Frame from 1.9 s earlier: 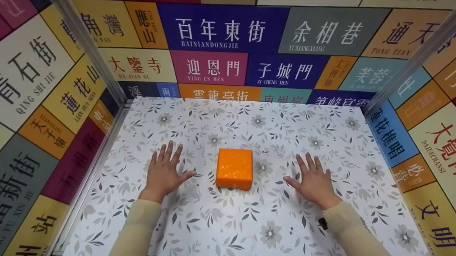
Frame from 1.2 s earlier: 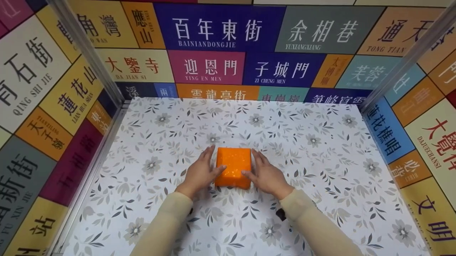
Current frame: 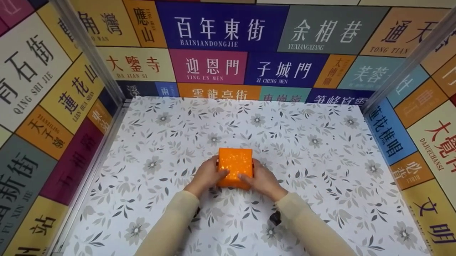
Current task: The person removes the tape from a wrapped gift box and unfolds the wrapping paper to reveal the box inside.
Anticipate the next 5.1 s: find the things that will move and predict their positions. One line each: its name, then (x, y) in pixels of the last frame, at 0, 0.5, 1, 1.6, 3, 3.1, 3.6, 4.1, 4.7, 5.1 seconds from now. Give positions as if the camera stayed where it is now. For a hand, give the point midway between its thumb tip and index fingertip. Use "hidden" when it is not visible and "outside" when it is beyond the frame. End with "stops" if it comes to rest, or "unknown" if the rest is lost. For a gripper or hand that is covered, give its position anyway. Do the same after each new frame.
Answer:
left hand: (230, 159) (230, 159) (227, 152) (225, 149) (225, 161) (225, 163) (225, 166) (233, 173) unknown
right hand: (249, 163) (253, 160) (257, 152) (258, 149) (256, 171) (256, 172) (258, 174) (254, 171) (240, 176) (240, 179)

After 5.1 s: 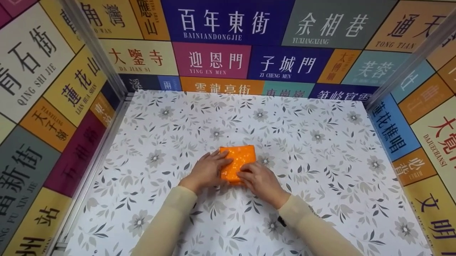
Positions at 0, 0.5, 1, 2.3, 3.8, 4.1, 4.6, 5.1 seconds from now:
right hand: (242, 173) (243, 174) (245, 178) (254, 172) (248, 172) stops

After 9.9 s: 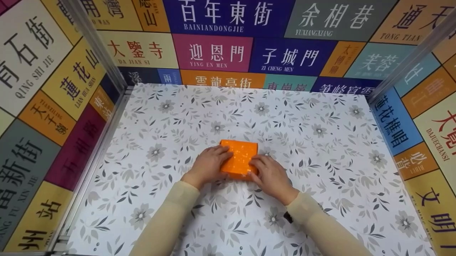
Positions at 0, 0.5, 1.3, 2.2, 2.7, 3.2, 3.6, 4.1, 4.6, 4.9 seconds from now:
right hand: (254, 164) (255, 163) (248, 162) (241, 169) (242, 170) (248, 167) (252, 164) (252, 162) (245, 165) (246, 166)

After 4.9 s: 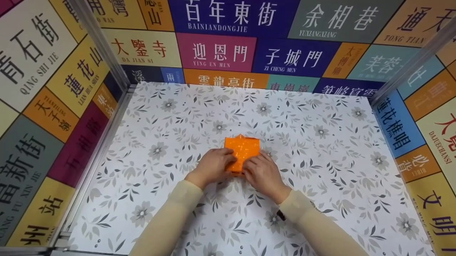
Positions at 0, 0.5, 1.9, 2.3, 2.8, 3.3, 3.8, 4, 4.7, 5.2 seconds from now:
left hand: (241, 163) (241, 163) (239, 162) (241, 160) (240, 160) (240, 160) (237, 157) (236, 156) (237, 153) (227, 141)
right hand: (248, 165) (248, 170) (257, 159) (259, 159) (265, 161) (264, 162) stops

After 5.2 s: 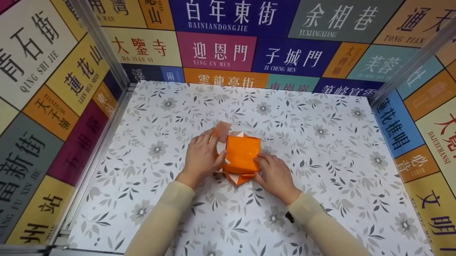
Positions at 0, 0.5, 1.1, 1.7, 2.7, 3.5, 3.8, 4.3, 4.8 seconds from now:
orange wrapping paper: (238, 156) (230, 155) (225, 157) (221, 158) (222, 158) (221, 158) (221, 159) (226, 160) (233, 161)
left hand: (227, 140) (201, 143) (197, 154) (197, 163) (200, 162) stops
right hand: (260, 162) (260, 162) (260, 161) (256, 161) (255, 158) (254, 163) (264, 157) (287, 157) (298, 167)

